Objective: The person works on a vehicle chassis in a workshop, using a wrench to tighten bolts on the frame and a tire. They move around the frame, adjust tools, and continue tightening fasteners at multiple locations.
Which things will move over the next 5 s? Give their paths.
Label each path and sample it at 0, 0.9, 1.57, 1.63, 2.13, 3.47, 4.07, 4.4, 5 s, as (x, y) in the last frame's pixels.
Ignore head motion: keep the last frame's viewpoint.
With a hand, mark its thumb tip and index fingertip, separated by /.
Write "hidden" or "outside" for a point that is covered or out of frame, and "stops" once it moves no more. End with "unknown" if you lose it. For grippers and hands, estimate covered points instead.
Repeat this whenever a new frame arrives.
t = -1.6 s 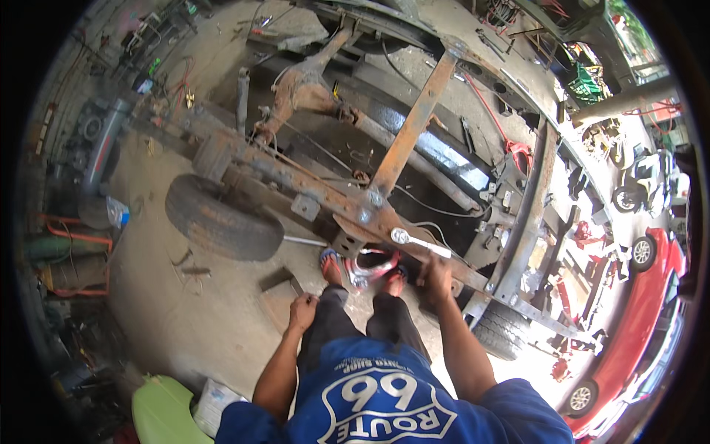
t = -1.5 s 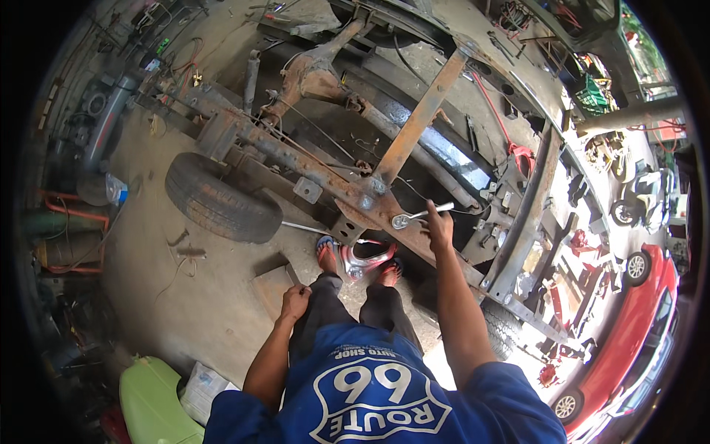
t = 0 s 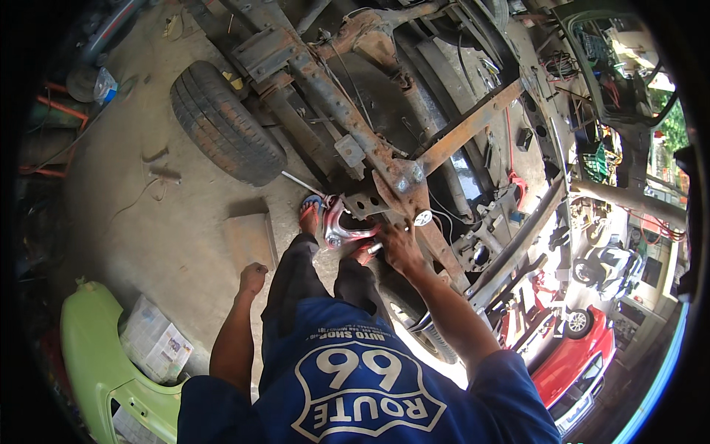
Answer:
chrome ratchet wrench: (399, 232) (405, 240) (434, 231) (436, 235) (412, 325) (401, 335) (406, 319) (409, 310) (394, 297)
rusty bolt with nut: hidden hidden (422, 216) (422, 216) hidden (411, 203) (397, 289) (362, 308) (254, 331)
left hand: (266, 267)/(263, 267) (407, 238)/(406, 236) (396, 219)/(394, 214) (402, 219)/(400, 212) (408, 204)/(403, 198) (403, 200)/(396, 201) (398, 262)/(395, 268) (349, 287)/(351, 299) (249, 319)/(253, 315)
right hand: (387, 241)/(382, 238) (417, 211)/(422, 208) (425, 226)/(431, 217) (426, 235)/(432, 226) (406, 328)/(413, 322) (394, 334)/(397, 331) (400, 322)/(402, 316) (400, 317)/(404, 306) (378, 298)/(381, 286)

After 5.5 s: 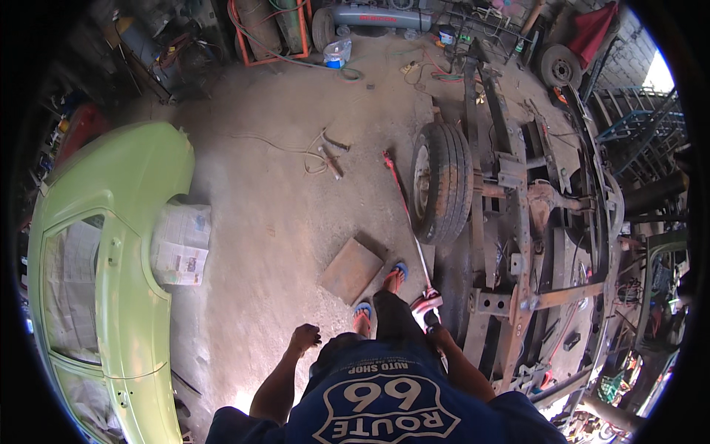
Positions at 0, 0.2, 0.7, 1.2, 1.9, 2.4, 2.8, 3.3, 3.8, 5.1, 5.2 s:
chrome ratchet wrench: (434, 331) (436, 319) (437, 298) (437, 273) (387, 190) (407, 104) (399, 110) (403, 82) (436, 59) (517, 75) (529, 77)
rusty bolt with nut: (340, 312) (336, 306) (337, 184) (312, 152) hidden hidden hidden hidden hidden hidden hidden
left hand: (317, 326)/(319, 330) (330, 295)/(334, 297) (328, 183)/(340, 184) (313, 152)/(319, 154) (302, 115)/(299, 123) (285, 115)/(278, 123) (302, 82)/(302, 85) (354, 29)/(348, 32) (362, 37)/(356, 40) (475, 20)/(469, 20) (487, 21)/(481, 21)
right hand: (425, 336)/(430, 322) (427, 321)/(433, 312) (432, 288)/(433, 279) (419, 246)/(427, 243) (373, 175)/(380, 180) (397, 100)/(406, 105) (389, 101)/(395, 111) (403, 74)/(402, 83) (434, 53)/(432, 60) (514, 68)/(517, 79) (525, 71)/(530, 80)

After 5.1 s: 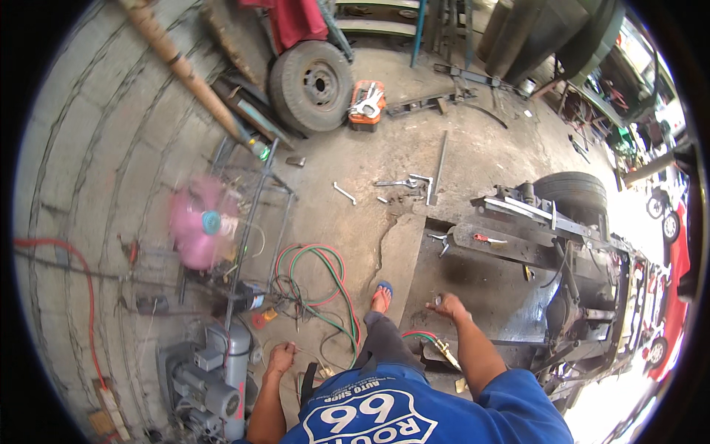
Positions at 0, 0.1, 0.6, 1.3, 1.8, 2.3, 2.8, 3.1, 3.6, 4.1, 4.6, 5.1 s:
chrome ratchet wrench: (442, 304) (451, 279) (428, 262) (469, 194) (508, 138) (548, 146) (557, 156) (561, 161) (595, 183) (613, 210) (630, 237) (623, 230)
rusty bolt with nut: hidden hidden hidden hidden hidden (487, 87) (543, 97) (568, 104) (625, 158) (632, 183) (638, 199) (643, 227)
left hand: (294, 343)/(295, 353) (292, 317)/(292, 328) (297, 286)/(292, 296) (364, 111)/(362, 117) (460, 107)/(455, 112) (492, 84)/(490, 90) (528, 90)/(526, 92) (571, 103)/(570, 107) (626, 155)/(624, 162) (634, 183)/(631, 186) (641, 201)/(637, 202) (645, 229)/(642, 231)
right hand: (428, 306)/(439, 297) (439, 285)/(449, 274) (417, 274)/(424, 266) (453, 199)/(463, 210) (493, 137)/(494, 154) (536, 147)/(536, 162) (529, 159)/(526, 161) (551, 163)/(548, 165) (590, 184)/(584, 192) (607, 207)/(600, 215) (624, 233)/(618, 242) (618, 226)/(610, 233)

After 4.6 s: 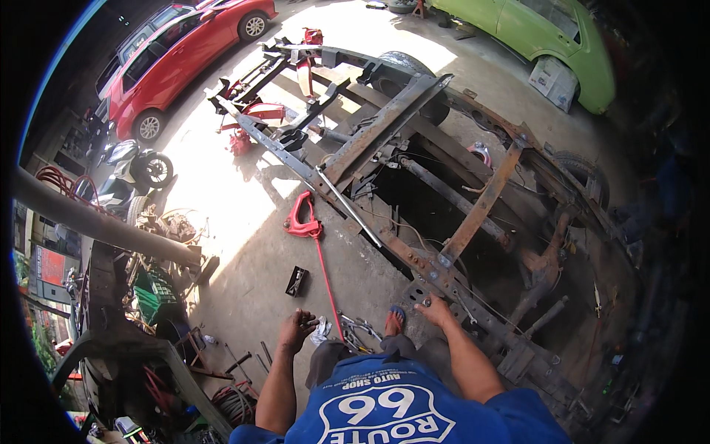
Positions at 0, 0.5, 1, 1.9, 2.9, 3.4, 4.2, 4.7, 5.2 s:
chrome ratchet wrench: (429, 304) (432, 324) (423, 311) (398, 279) (317, 180) (353, 150) stops
long chrome breaker bar: (349, 208) (349, 208) (349, 208) (349, 208) (349, 208) (333, 201) (395, 216) (407, 214) (378, 245)
rusty bolt with nut: (308, 321) (304, 249) (325, 164) hidden hidden hidden hidden hidden hidden
left hand: (299, 312)/(308, 314) (300, 240)/(306, 243) (324, 163)/(327, 164) (378, 235)/(385, 238) (313, 188)/(309, 195) (351, 158)/(347, 158) (365, 196)/(371, 193) (352, 228)/(351, 226) (322, 244)/(319, 241)
right hand: (416, 307)/(428, 298) (419, 326)/(433, 322) (384, 333)/(390, 339) (420, 263)/(425, 269) (359, 239)/(369, 230) (343, 230)/(353, 232) (364, 254)/(363, 263) (406, 237)/(424, 238) (455, 303)/(471, 295)

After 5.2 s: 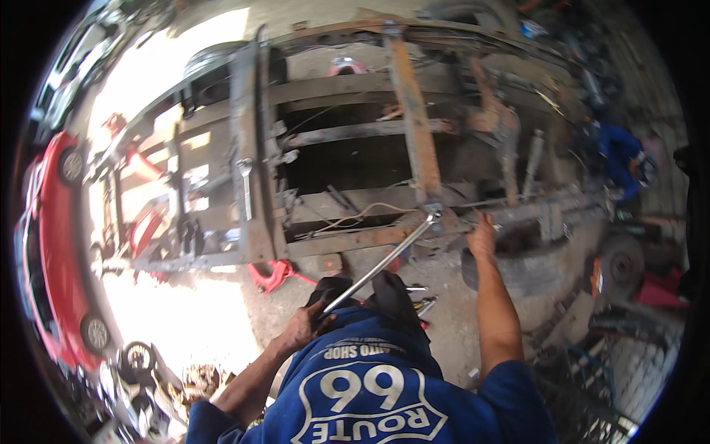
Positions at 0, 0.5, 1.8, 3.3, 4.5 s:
long chrome breaker bar: (377, 268) (304, 277) (243, 280) (349, 207) (354, 252)
left hand: (334, 319)/(326, 315) (316, 336)/(314, 344) (249, 333)/(246, 340) (309, 203)/(302, 193) (313, 269)/(308, 272)
right hand: (470, 229)/(477, 210) (479, 211)/(481, 203) (291, 219)/(274, 182) (421, 233)/(426, 223) (420, 228)/(420, 210)

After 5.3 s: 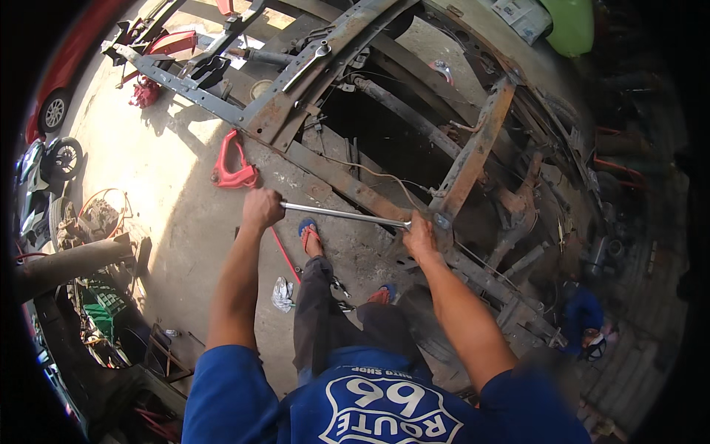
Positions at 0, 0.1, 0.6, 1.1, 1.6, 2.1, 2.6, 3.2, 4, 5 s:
long chrome breaker bar: (336, 214) (347, 258) (420, 291) (479, 236) (484, 248) (497, 281) (464, 226) (393, 108) (467, 277) (376, 246)
left hand: (282, 208)/(278, 210) (306, 283)/(300, 281) (433, 346)/(428, 338) (340, 272)/(335, 269) (283, 263)/(281, 261) (382, 249)/(380, 239) (414, 232)/(410, 222) (407, 237)/(404, 228) (395, 226)/(399, 216) (393, 232)/(395, 222)
right hand: (407, 232)/(412, 217) (405, 229)/(407, 214) (437, 328)/(422, 329) (544, 235)/(544, 240) (269, 174)/(270, 154) (533, 280)/(527, 268) (554, 197)/(542, 195) (403, 67)/(416, 65) (540, 305)/(534, 300) (336, 314)/(341, 293)

